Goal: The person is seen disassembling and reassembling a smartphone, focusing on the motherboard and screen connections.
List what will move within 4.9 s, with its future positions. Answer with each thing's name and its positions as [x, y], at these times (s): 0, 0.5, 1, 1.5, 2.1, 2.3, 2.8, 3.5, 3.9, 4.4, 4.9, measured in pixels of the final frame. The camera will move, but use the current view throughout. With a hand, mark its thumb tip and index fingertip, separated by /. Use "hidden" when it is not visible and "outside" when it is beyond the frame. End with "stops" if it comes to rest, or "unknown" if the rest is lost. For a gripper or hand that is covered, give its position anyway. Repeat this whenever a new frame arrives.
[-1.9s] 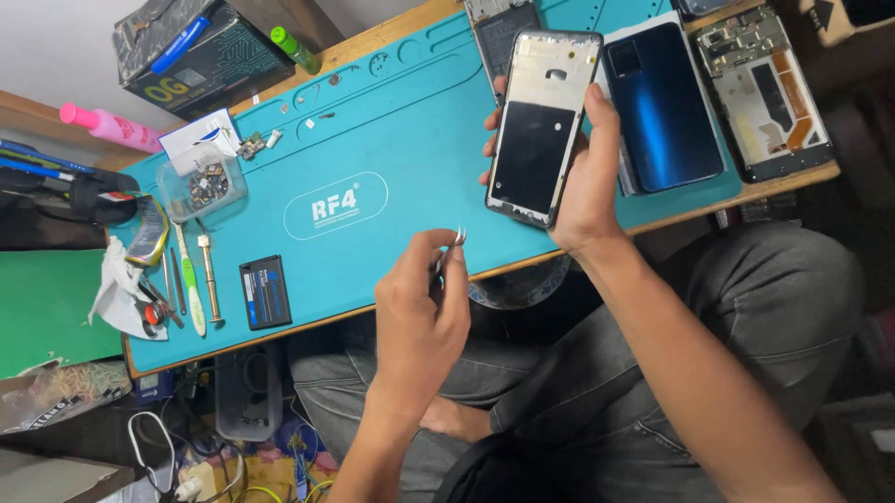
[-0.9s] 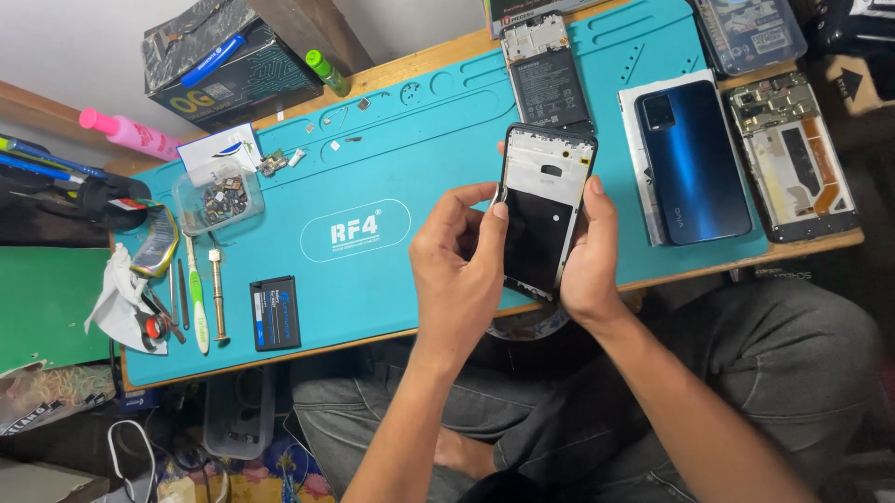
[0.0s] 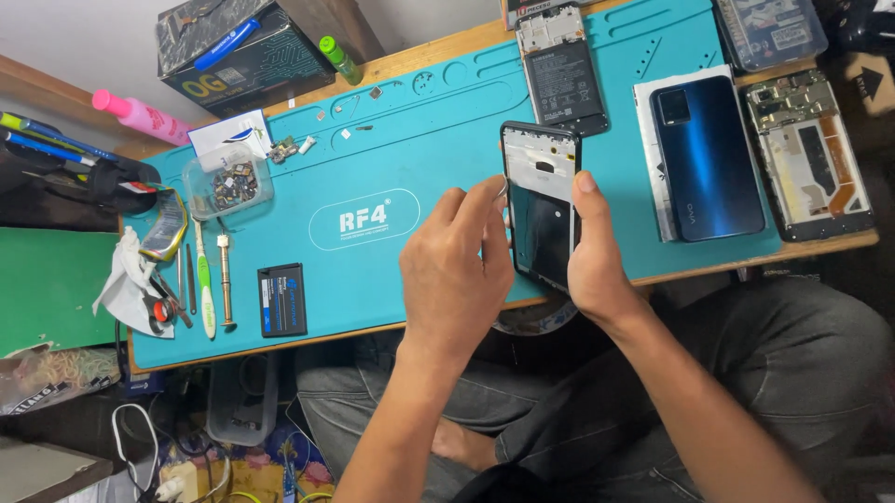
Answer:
black and silver phone frame: [541, 207] [547, 207] [618, 169] [596, 179] [508, 219] [504, 178] [521, 211] [529, 215] [525, 214] stops
metal tweezers: [492, 210] [463, 194] [497, 324] [484, 306] [397, 248] [425, 275] [410, 272] [426, 288] stops
left hand: [492, 203]/[503, 181] [461, 191]/[474, 166] [510, 330]/[516, 309] [513, 303]/[507, 303] [410, 217]/[419, 215] [429, 237]/[435, 242] [422, 260]/[440, 249] [440, 279]/[442, 279] [441, 278]/[444, 279] [438, 275]/[442, 274] [437, 271]/[440, 271]
right hand: [583, 181]/[542, 162] [606, 159]/[517, 159] [694, 129]/[583, 101] [663, 133]/[556, 112] [623, 137]/[503, 166] [534, 252]/[549, 140] [503, 275]/[541, 168] [526, 274]/[545, 170] stops

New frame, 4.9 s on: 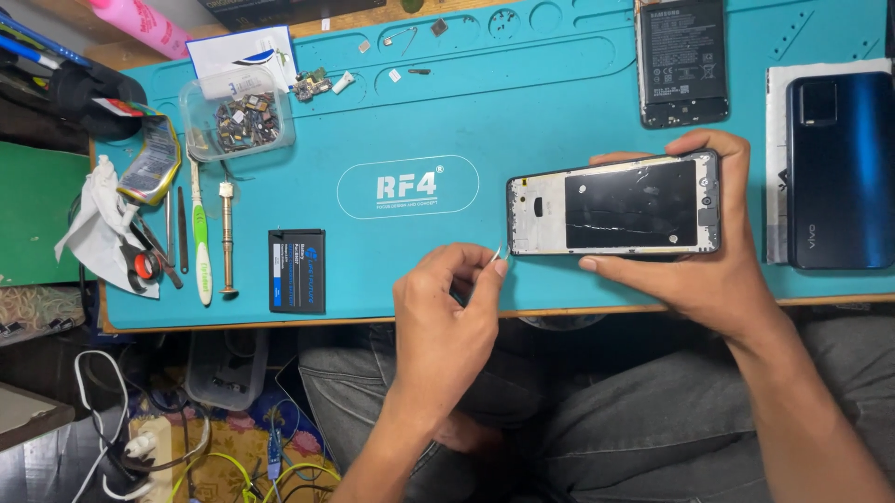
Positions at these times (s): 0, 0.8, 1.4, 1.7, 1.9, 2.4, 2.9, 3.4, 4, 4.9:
metal tweezers: [480, 275] [484, 255] [484, 232] [484, 218] [482, 247] [478, 235] [472, 215] [470, 222] [473, 215] [468, 233]
left hand: [496, 265]/[498, 263] [498, 244]/[499, 248] [500, 223]/[502, 227] [501, 207]/[502, 214] [501, 230]/[503, 237] [490, 221]/[495, 222] [485, 205]/[489, 206] [484, 212]/[487, 215] [486, 208]/[488, 211] [479, 228]/[482, 228]
right hand: [600, 274]/[675, 154] [598, 273]/[673, 156] [598, 271]/[674, 156] [599, 270]/[676, 153] [599, 270]/[675, 154] [598, 270]/[669, 147] [602, 270]/[664, 149] [596, 269]/[658, 149] [595, 270]/[660, 155] [613, 262]/[653, 144]

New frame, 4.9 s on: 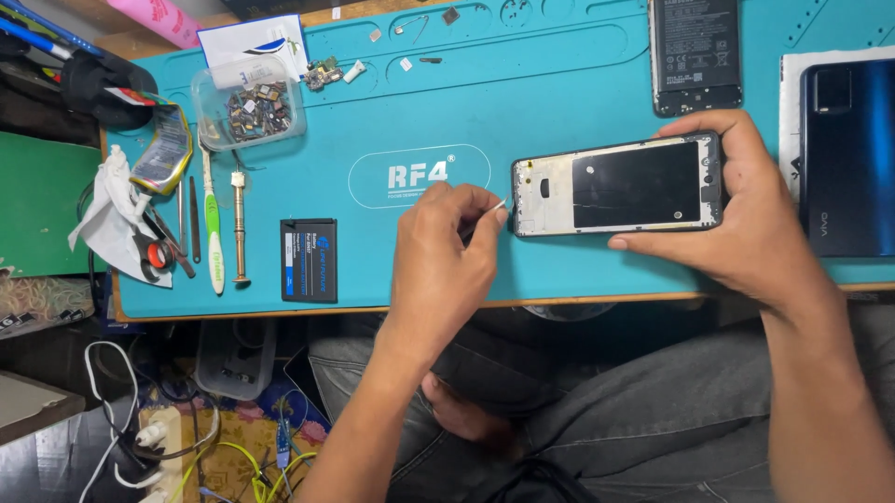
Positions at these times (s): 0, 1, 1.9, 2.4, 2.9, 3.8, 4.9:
black and silver phone frame: [617, 187] [610, 177] [600, 182] [598, 181] [597, 183] [594, 183] [602, 183]
metal tweezers: [482, 221] [476, 208] [472, 236] [469, 188] [470, 195] [468, 179] [460, 241]
left hand: [494, 216]/[497, 216] [491, 206]/[495, 207] [490, 230]/[491, 228] [485, 188]/[486, 189] [485, 190]/[485, 195] [482, 181]/[482, 186] [479, 240]/[479, 243]
right hand: [629, 252]/[673, 131] [592, 252]/[644, 101] [622, 245]/[645, 134] [620, 243]/[641, 135] [620, 245]/[641, 136] [617, 248]/[638, 136] [620, 245]/[647, 133]

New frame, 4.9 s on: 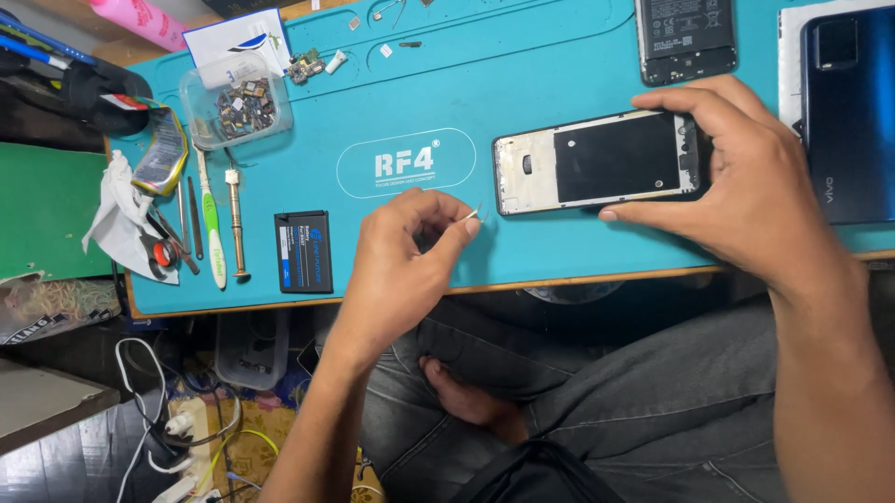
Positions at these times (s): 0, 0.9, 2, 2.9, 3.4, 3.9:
metal tweezers: [452, 229] [462, 237] [454, 199] stops
left hand: [471, 227]/[471, 231] [481, 232]/[482, 235] [469, 197]/[470, 199] [470, 198]/[470, 203] stops
right hand: [620, 225]/[640, 106] [567, 232]/[636, 59] [564, 227]/[637, 66] stops

